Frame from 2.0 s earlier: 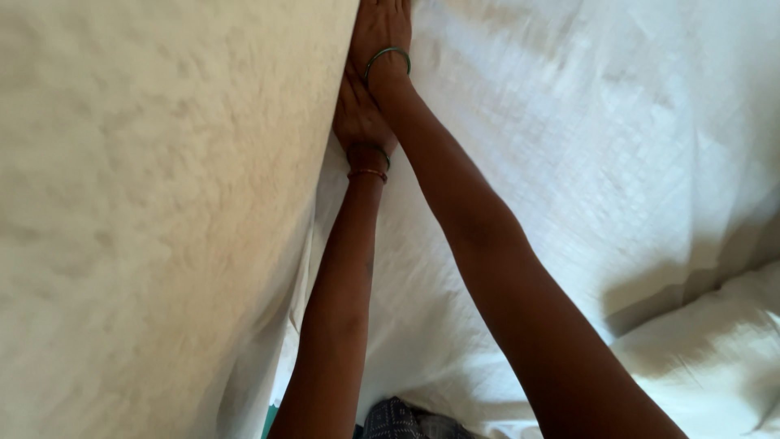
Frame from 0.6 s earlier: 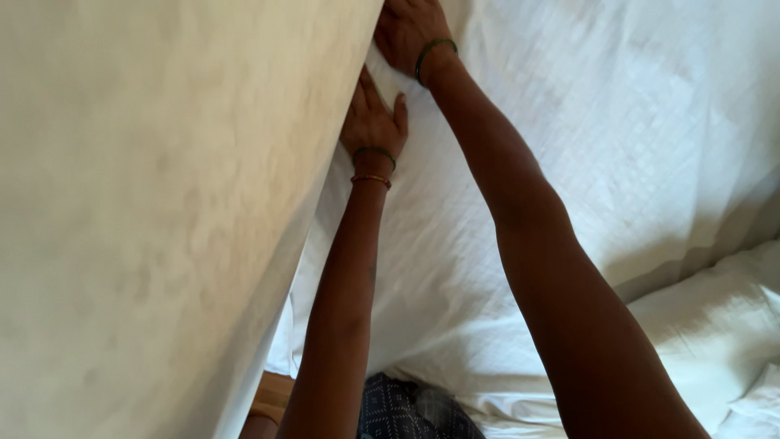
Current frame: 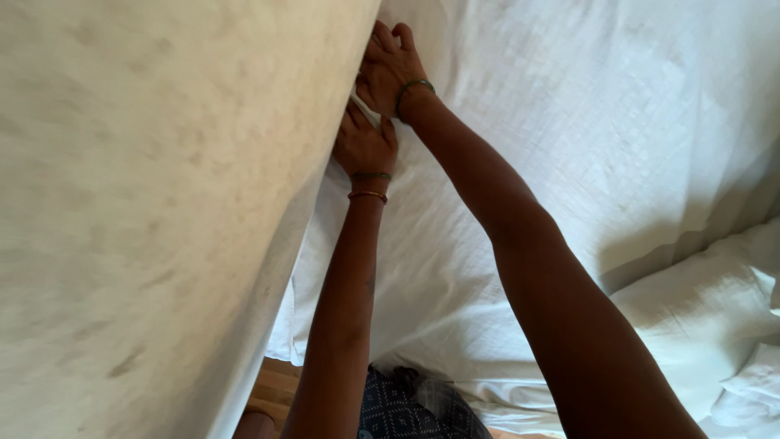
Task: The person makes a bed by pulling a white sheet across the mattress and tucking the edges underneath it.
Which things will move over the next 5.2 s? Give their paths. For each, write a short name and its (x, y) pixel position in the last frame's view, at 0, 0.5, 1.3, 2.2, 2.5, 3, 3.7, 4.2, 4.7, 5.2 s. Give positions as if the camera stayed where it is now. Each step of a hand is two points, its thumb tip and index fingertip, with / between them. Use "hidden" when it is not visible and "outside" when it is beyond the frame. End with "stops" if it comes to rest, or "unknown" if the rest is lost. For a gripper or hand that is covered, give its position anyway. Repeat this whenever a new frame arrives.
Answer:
white bed sheet: (561, 159) (561, 171) (541, 199) (508, 214) (503, 216) (503, 214) (497, 214) (504, 207) (501, 193) (477, 200)
left hand: (387, 113)/(342, 92) (382, 129)/(338, 106) (390, 131)/(356, 99) (372, 127)/(339, 94) (368, 124)/(344, 90) (368, 129)/(351, 91) (365, 121)/(345, 92) (365, 124)/(346, 93) (364, 93)/(335, 55) (327, 135)/(293, 110)
right hand: (361, 77)/(358, 58) (380, 56)/(372, 40) (379, 78)/(377, 63) (370, 95)/(366, 61) (365, 85)/(363, 62) (366, 81)/(362, 51) (357, 57)/(376, 34) (342, 85)/(349, 59) (363, 60)/(367, 54) (325, 104)/(319, 76)

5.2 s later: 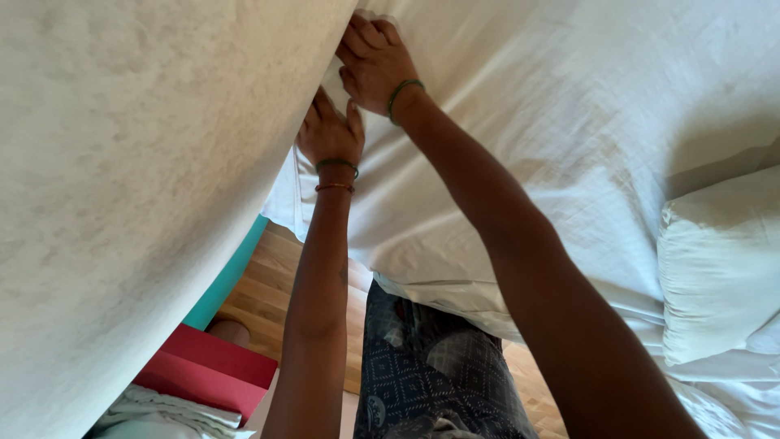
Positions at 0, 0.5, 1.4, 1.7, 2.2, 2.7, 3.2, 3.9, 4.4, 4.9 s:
white bed sheet: (530, 146) (521, 164) (515, 189) (515, 189) (511, 188) (520, 195) (531, 187) (539, 170) (536, 176) (541, 177)
left hand: (351, 102)/(311, 82) (329, 142)/(291, 133) (305, 214)/(271, 216) (317, 205)/(318, 220) (347, 230)/(338, 235) (275, 232)/(277, 235) (376, 157)/(350, 134) (353, 118)/(340, 108) (330, 161)/(286, 159) (320, 154)/(267, 163)
right hand: (342, 68)/(329, 37) (346, 86)/(343, 54) (332, 214)/(314, 165) (366, 239)/(355, 228) (394, 268)/(389, 259) (360, 153)/(342, 121) (368, 110)/(368, 75) (345, 104)/(339, 83) (340, 141)/(317, 118) (319, 157)/(299, 140)

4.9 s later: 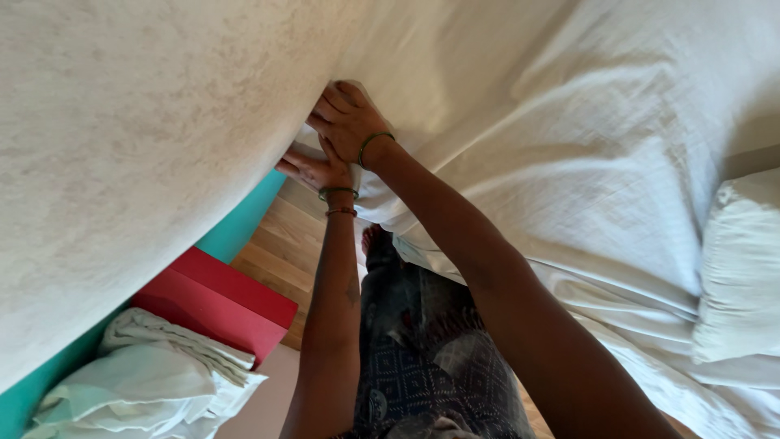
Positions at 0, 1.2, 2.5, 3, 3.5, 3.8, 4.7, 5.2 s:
white bed sheet: (536, 152) (529, 236) (487, 230) (515, 238) (561, 285) (573, 298) (597, 335) (665, 352)
left hand: (323, 130)/(272, 137) (468, 289)/(484, 265) (496, 302)/(525, 273) (478, 313)/(516, 279) (473, 372)/(515, 350) (498, 399)/(515, 399) (494, 423)/(512, 404) outside
right hand: (322, 132)/(304, 114) (490, 287)/(509, 276) (532, 313)/(566, 290) (502, 364)/(508, 357) (496, 394)/(503, 383) (510, 420)/(519, 415) outside outside

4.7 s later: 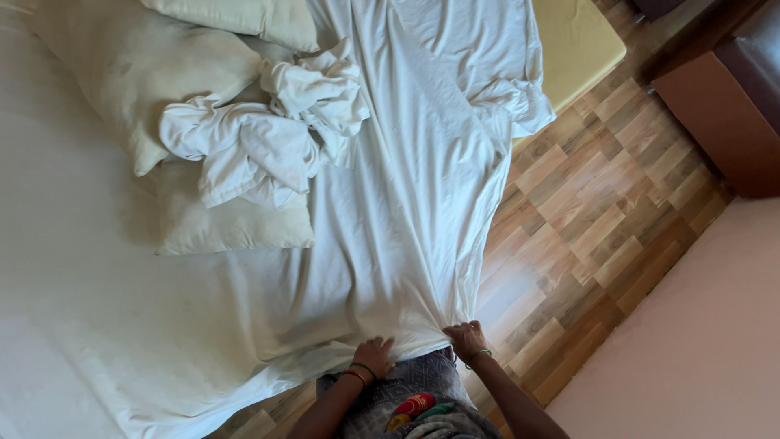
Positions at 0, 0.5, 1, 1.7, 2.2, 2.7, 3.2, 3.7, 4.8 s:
white bed sheet: (341, 250) (337, 216) (327, 204) (327, 196) (326, 186) (328, 171) (357, 158) (366, 157) (389, 136)
left hand: (396, 364)/(393, 335) (437, 302)/(443, 292) (434, 301)/(432, 297) (470, 263)/(472, 249) (458, 267)/(455, 257) (495, 255)/(491, 222) (505, 238)/(506, 219) (486, 250)/(478, 240) (558, 169)/(553, 162)
right hand: (451, 333)/(438, 328) (450, 308)/(444, 280) (499, 263)/(497, 266) (484, 261)/(483, 226) (519, 240)/(513, 245) (499, 238)/(499, 235) (489, 210)/(479, 198) (549, 218)/(544, 219) (551, 149)/(547, 135)

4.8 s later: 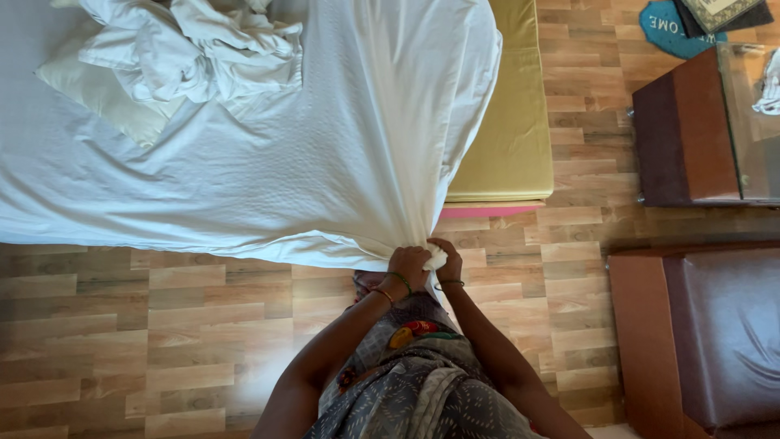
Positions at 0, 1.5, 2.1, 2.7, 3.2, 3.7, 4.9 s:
white bed sheet: (286, 146) (316, 157) (333, 154) (349, 151) (349, 153) (386, 165) (430, 183)
left hand: (428, 270)/(428, 262) (470, 307)/(474, 294) (475, 300)/(476, 263) (514, 269)/(513, 266) (508, 256)/(506, 253) (506, 264)/(507, 258) (536, 280)/(534, 280)
right hand: (429, 249)/(432, 233) (446, 227)/(436, 225) (505, 281)/(505, 286) (512, 214)/(494, 219) (525, 162)/(513, 164) (574, 185)/(571, 199) (532, 203)/(535, 204)

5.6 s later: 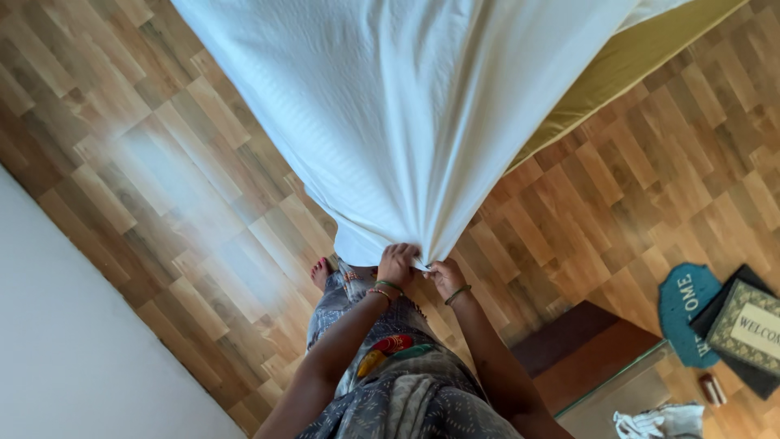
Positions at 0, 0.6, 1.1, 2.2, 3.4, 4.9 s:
white bed sheet: (402, 98) (410, 86) (422, 62) (448, 23) (406, 71) (393, 57)
left hand: (414, 265)/(416, 251) (449, 276)/(439, 266) (458, 279)/(444, 241) (411, 277)/(411, 273) (364, 292)/(364, 294) (400, 254)/(399, 255)
right hand: (431, 264)/(425, 260) (458, 242)/(440, 238) (461, 240)/(455, 235) (486, 268)/(490, 267) (432, 243)/(426, 247) (563, 142)/(551, 141)

